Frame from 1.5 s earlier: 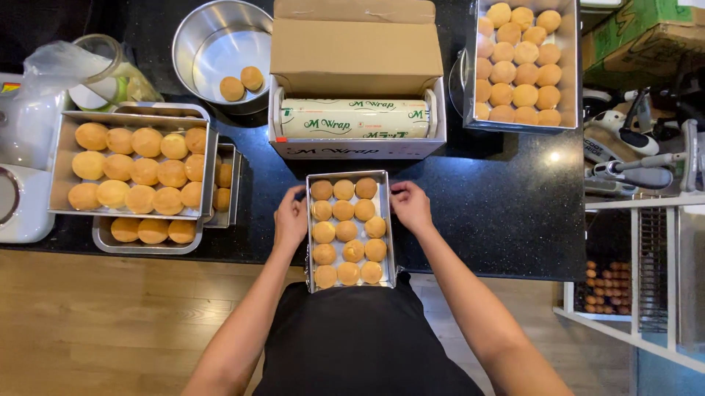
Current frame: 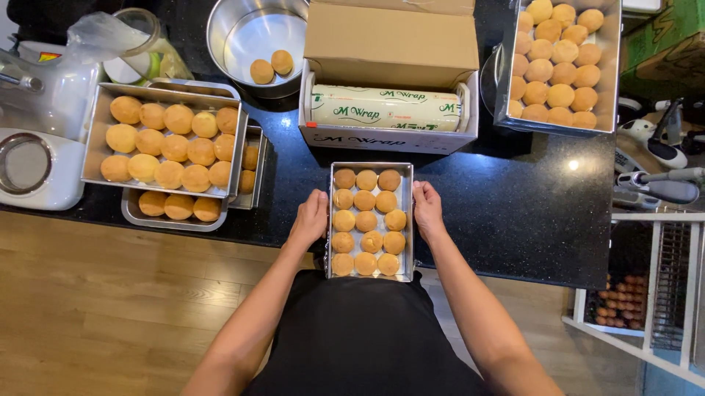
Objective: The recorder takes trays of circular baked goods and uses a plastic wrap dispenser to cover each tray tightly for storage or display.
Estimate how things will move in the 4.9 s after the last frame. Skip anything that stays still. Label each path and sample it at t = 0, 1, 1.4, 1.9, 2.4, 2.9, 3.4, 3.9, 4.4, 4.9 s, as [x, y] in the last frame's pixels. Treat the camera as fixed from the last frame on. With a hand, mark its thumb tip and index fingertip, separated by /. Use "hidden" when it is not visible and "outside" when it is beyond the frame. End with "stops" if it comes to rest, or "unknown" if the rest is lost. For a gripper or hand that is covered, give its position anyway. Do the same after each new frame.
left hand: [324, 193]/[324, 201] [325, 212]/[323, 212] [327, 255]/[329, 261] [326, 262]/[327, 267] [329, 263]/[330, 270] [322, 268]/[331, 275] [324, 266]/[328, 274] [327, 258]/[326, 258] [324, 227]/[326, 234] [319, 209]/[322, 212]
right hand: [415, 182]/[410, 190] [411, 188]/[408, 192] [422, 261]/[413, 262] [424, 263]/[417, 268] [414, 264]/[416, 271] [414, 261]/[411, 261] [415, 261]/[408, 252] [414, 237]/[408, 232] [413, 203]/[402, 206] [404, 200]/[398, 208]

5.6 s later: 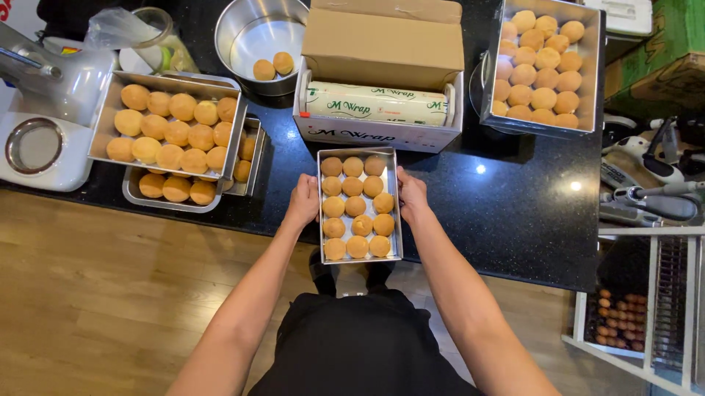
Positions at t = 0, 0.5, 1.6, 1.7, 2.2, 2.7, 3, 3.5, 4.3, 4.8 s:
rectangular metal tray of buns: [359, 206] [359, 205] [404, 218] [433, 225] [529, 212] [520, 221] stops
rectangular metal tray of buns: [167, 126] [167, 126] [167, 126] [167, 126] [167, 126] [167, 126] [168, 136] [260, 169] [354, 216] [354, 216]
left hand: [315, 178]/[315, 185] [314, 169]/[314, 159] [374, 263]/[367, 229] [400, 266]/[395, 229] [485, 250]/[484, 209] [267, 166]/[260, 172] [172, 170]/[182, 187] [211, 200]/[208, 205] [313, 170]/[290, 157] [303, 110]/[298, 114]
right hand: [399, 167]/[392, 175] [397, 167]/[394, 157] [446, 231]/[446, 219] [474, 242]/[474, 231] [565, 234]/[560, 230] [511, 181]/[502, 177] [345, 191]/[343, 190] [345, 204]/[341, 208] [411, 179]/[424, 178] [425, 118]/[436, 132]

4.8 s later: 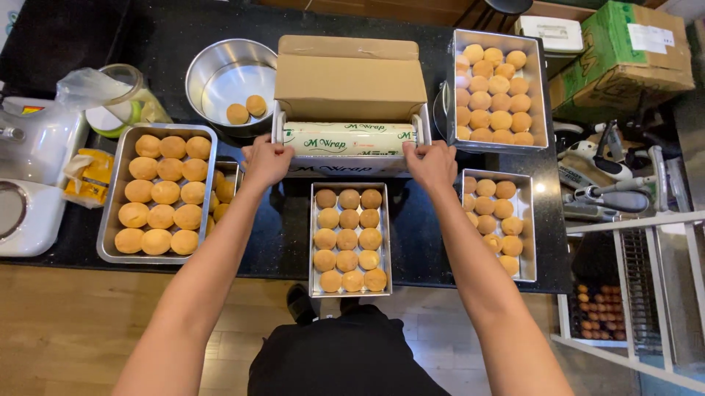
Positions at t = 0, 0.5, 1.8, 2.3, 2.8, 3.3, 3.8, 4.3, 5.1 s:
red slide cutter: [290, 157] [290, 157] [290, 157] [290, 157] [278, 164] [290, 164] [293, 166] [361, 162] [425, 161]
clear plastic wrap sheet: [349, 152] [365, 84] [352, 237] [347, 237] stops
left hand: [291, 148]/[286, 151] [289, 47]/[298, 62] [303, 287]/[299, 301] [297, 251]/[302, 258] [285, 173]/[282, 173] [286, 170]/[288, 173] [290, 172]/[291, 174] [282, 171]/[283, 175] [306, 168]/[305, 178]
right hand: [407, 144]/[418, 156] [447, 71]/[443, 81] [399, 283]/[403, 297] [429, 206]/[429, 216] [270, 164]/[274, 158] [287, 164]/[295, 159] [292, 170]/[295, 162] [359, 168]/[355, 162] [383, 174]/[380, 177]

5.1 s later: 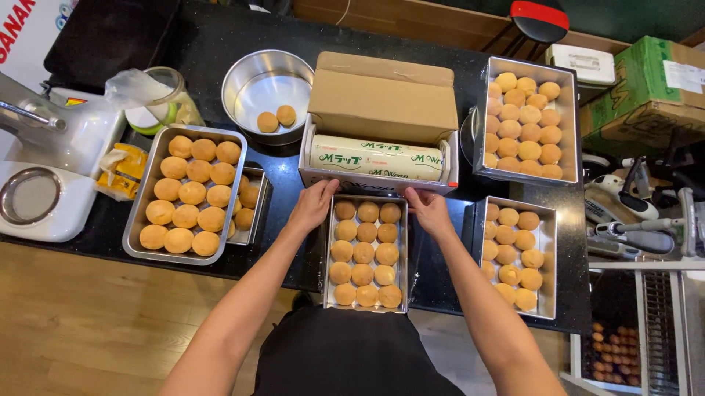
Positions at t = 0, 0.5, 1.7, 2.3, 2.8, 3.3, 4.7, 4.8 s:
clear plastic wrap sheet: [367, 249] [371, 249] [364, 263] [367, 264] [368, 260] [370, 259] [360, 247] [361, 246]
left hand: [335, 180]/[333, 188] [321, 183]/[327, 190] [319, 225]/[316, 231] [325, 244]/[321, 240] [325, 275]/[324, 282] [326, 273]/[324, 278] [304, 282]/[312, 290] [304, 282]/[311, 290]
right hand: [409, 191]/[405, 194] [421, 192]/[421, 204] [413, 222]/[408, 230] [407, 241]/[407, 234] [412, 261]/[405, 268] [420, 277]/[413, 281] [401, 298]/[390, 302] [402, 298]/[392, 301]

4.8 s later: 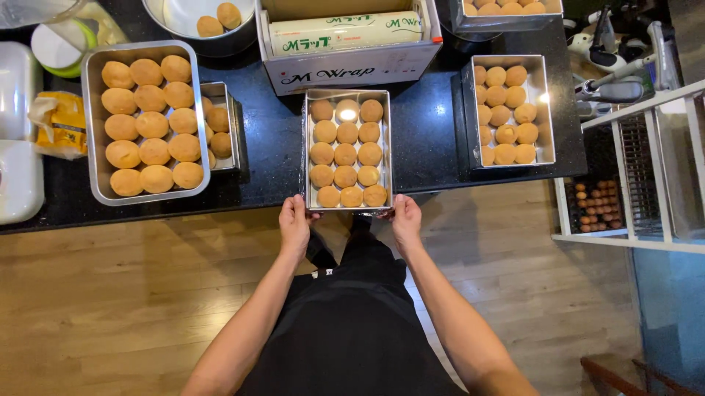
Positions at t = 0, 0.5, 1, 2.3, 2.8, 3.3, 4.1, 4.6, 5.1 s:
rectangular metal tray of buns: [348, 150] [349, 154] [347, 150] [348, 151] [348, 155] [350, 152] [503, 138] [527, 116] [518, 129]
clear plastic wrap sheet: [348, 150] [349, 154] [347, 150] [348, 151] [348, 155] [350, 152] [503, 138] [527, 116] [518, 129]
left hand: [298, 197]/[307, 204] [304, 194]/[306, 206] [305, 180]/[309, 190] [302, 145]/[308, 154] [305, 148]/[303, 146] [303, 139]/[305, 114] [520, 76]/[523, 74] [554, 60]/[552, 63] [473, 79]/[474, 55]
right hand: [399, 194]/[391, 200] [392, 195]/[397, 194] [391, 181]/[388, 189] [390, 133]/[381, 145] [385, 136]/[381, 143] [391, 123]/[386, 108] [557, 145]/[573, 139] [551, 136]/[571, 138] [450, 154]/[436, 150]

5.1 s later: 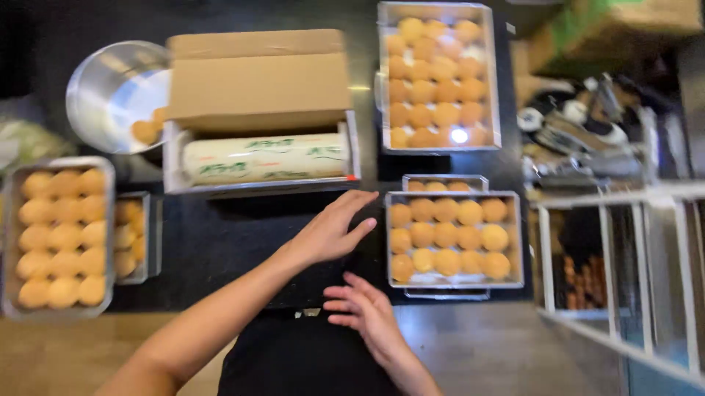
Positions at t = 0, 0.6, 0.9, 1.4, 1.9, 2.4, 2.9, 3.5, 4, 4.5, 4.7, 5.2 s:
rounded-corner steel tray of buns: [58, 238] [65, 219] [69, 223] [202, 279] [275, 261] [284, 260] stops
clear plastic wrap sheet: hidden hidden hidden hidden hidden hidden [259, 172] [255, 167] [259, 121] [102, 343] [244, 304] [276, 257]
left hand: [371, 221]/[374, 194] outside [1, 254]/[0, 239] [133, 322]/[131, 303] [207, 292]/[208, 276] [188, 185]/[173, 170] [195, 167]/[192, 164] [188, 154]/[188, 159] [174, 94]/[187, 104] outside outside [213, 336]/[209, 345]
right hand: [355, 287]/[350, 271] [150, 249]/[154, 233] [98, 242]/[104, 230] [223, 304]/[229, 287] [301, 283]/[307, 268] [326, 171]/[343, 170] [323, 163]/[339, 170] [318, 162]/[349, 165] [342, 96]/[341, 107] [300, 370]/[314, 359] outside [337, 320]/[337, 332]

